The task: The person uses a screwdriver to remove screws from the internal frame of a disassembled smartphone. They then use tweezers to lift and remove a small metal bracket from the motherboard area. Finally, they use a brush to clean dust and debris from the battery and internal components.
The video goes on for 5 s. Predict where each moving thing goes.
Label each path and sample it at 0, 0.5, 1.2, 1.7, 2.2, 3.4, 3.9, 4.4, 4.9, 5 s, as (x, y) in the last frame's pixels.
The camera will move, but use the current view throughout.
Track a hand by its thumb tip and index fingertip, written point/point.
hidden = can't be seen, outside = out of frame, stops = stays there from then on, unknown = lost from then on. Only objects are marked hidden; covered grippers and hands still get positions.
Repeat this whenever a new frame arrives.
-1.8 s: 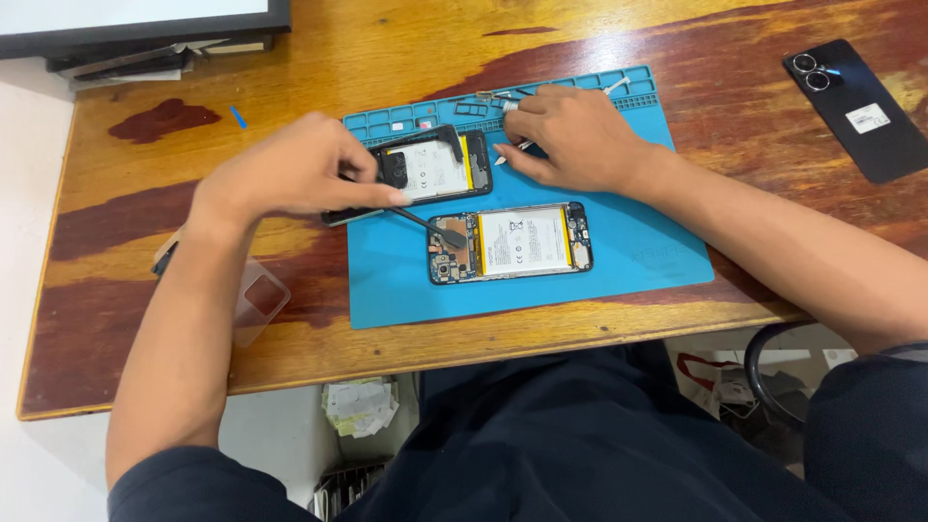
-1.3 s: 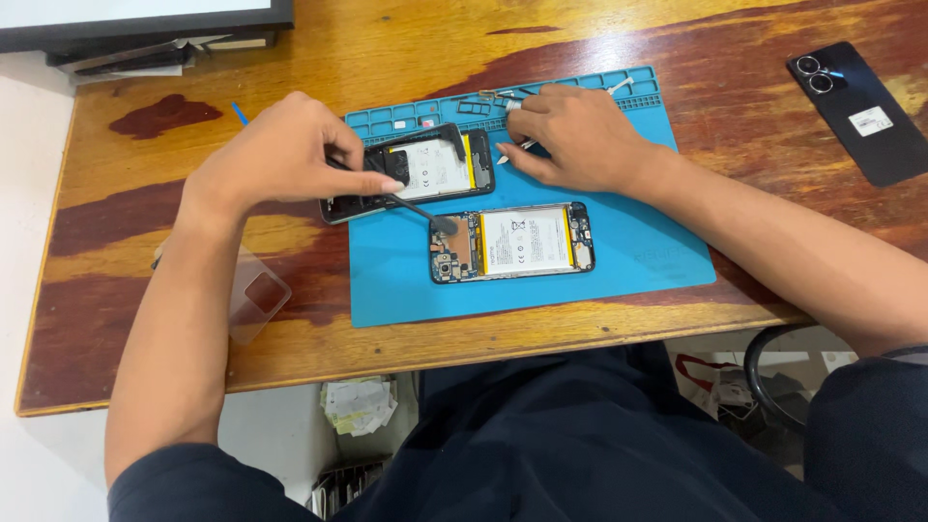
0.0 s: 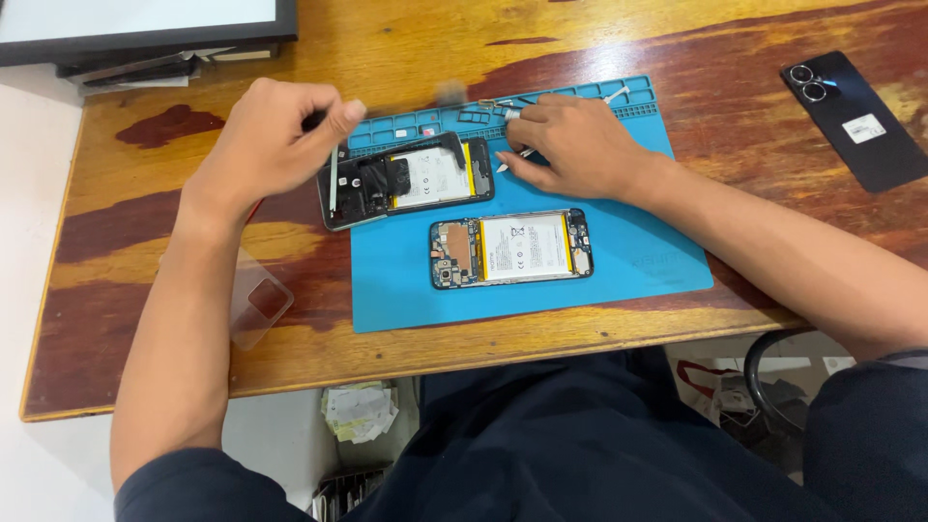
black cleaning brush: (380, 112) (362, 112) (473, 184) (504, 183) (503, 175) (564, 239) (560, 244) stops
metal tweezers: (522, 155) (521, 156) (522, 163) (543, 238) (547, 228) (640, 317) (637, 308) (640, 309) (635, 320) (633, 316)
thin silver strip: (334, 180) (334, 174) hidden hidden hidden (546, 288) (549, 280) stops
left hand: (372, 127)/(327, 142) (355, 174)/(318, 155) (432, 224)/(424, 197) (456, 230)/(438, 202) (472, 216)/(445, 196) (518, 318)/(505, 233) (520, 292)/(503, 239) (521, 292)/(499, 245) (522, 291)/(488, 261) (523, 289)/(491, 260)
right hand: (501, 159)/(526, 149) (501, 161)/(523, 148) (497, 176)/(527, 156) (491, 230)/(485, 217) (538, 215)/(519, 200) (596, 293)/(594, 270) (593, 284)/(594, 253) (599, 286)/(601, 258) (594, 299)/(588, 275) (593, 295)/(589, 273)

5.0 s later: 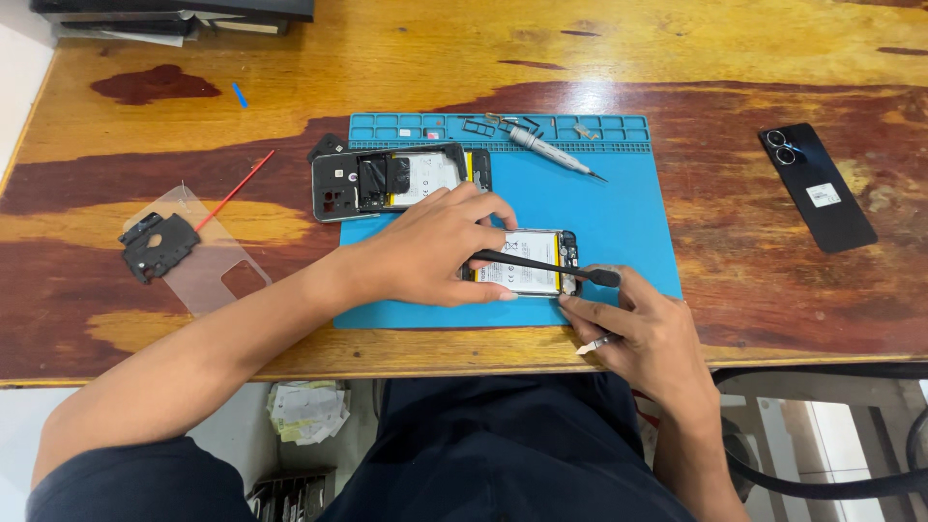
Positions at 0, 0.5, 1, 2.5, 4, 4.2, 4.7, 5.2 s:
black cleaning brush: (539, 265) (545, 257) (547, 255) (385, 36) (535, 226) (535, 230) (509, 225) (502, 216)
metal tweezers: (603, 341) (598, 338) (604, 331) (601, 318) (596, 308) (599, 300) stops
black plastic phone midframe: (389, 183) (389, 183) (389, 183) (392, 184) (504, 254) (504, 261) (496, 260) (491, 258)
left hand: (502, 303)/(474, 271) (511, 307)/(483, 266) (522, 301)/(485, 272) (392, 66)/(367, 96) (470, 295)/(479, 233) (476, 301)/(499, 227) (432, 299)/(445, 229) (428, 295)/(439, 220)
right hand: (568, 316)/(566, 295) (559, 315)/(560, 299) (566, 311)/(573, 293) (567, 314)/(576, 281) (546, 294)/(575, 230) (560, 275)/(576, 232) (565, 268)/(580, 230) (562, 275)/(575, 225)

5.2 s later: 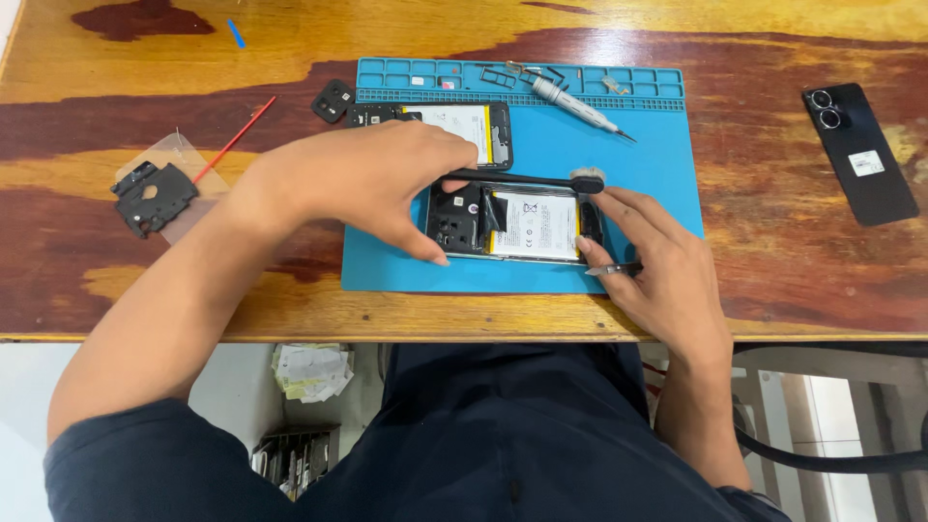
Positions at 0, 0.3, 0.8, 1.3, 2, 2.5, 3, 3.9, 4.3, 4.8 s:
black cleaning brush: (518, 178) (520, 190) (526, 196) (547, 195) (555, 199) (549, 206) (547, 194) (544, 216) (540, 200) (561, 211)
left hand: (438, 260)/(451, 181) (437, 266)/(455, 187) (449, 273)/(454, 194) (463, 277)/(483, 189) (469, 272)/(491, 196) (467, 268)/(482, 203) (471, 268)/(483, 198) (477, 276)/(511, 192) (480, 276)/(499, 192) (511, 279)/(518, 203)
right hand: (578, 244)/(594, 190) (578, 242)/(596, 197) (588, 236)/(600, 199) (589, 237)/(603, 204) (591, 238)/(602, 204) (595, 234)/(598, 208) (589, 233)/(602, 201) (559, 251)/(597, 226) (561, 277)/(602, 215) (574, 281)/(604, 229)

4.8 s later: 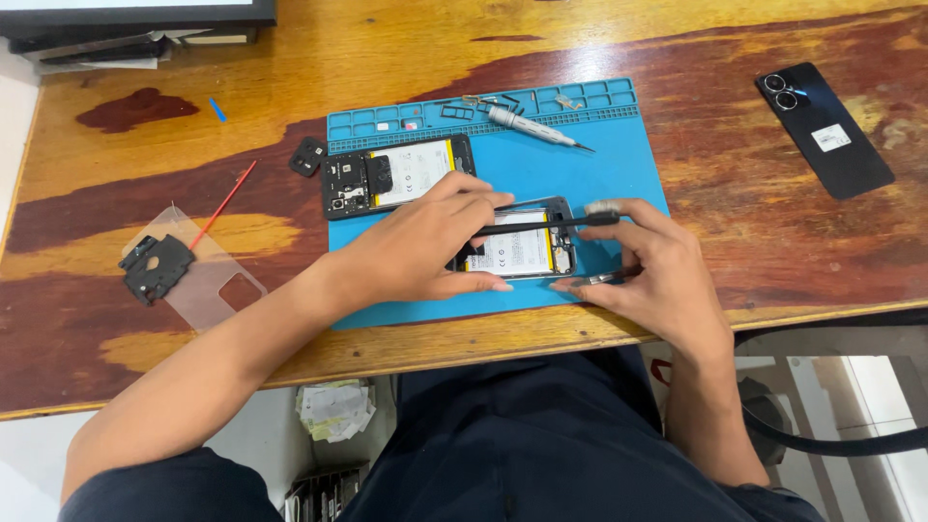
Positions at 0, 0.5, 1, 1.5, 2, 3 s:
black cleaning brush: (539, 225) (547, 238) (561, 237) (569, 228) (585, 247) (521, 228)
left hand: (501, 296)/(497, 223) (504, 286)/(514, 221) (513, 286)/(534, 220) (522, 289)/(553, 204) (532, 283)/(563, 200) (453, 294)/(460, 235)
right hand: (565, 290)/(587, 236) (546, 295)/(574, 241) (542, 296)/(568, 240) (569, 295)/(573, 241) (587, 288)/(562, 265) (578, 285)/(589, 237)

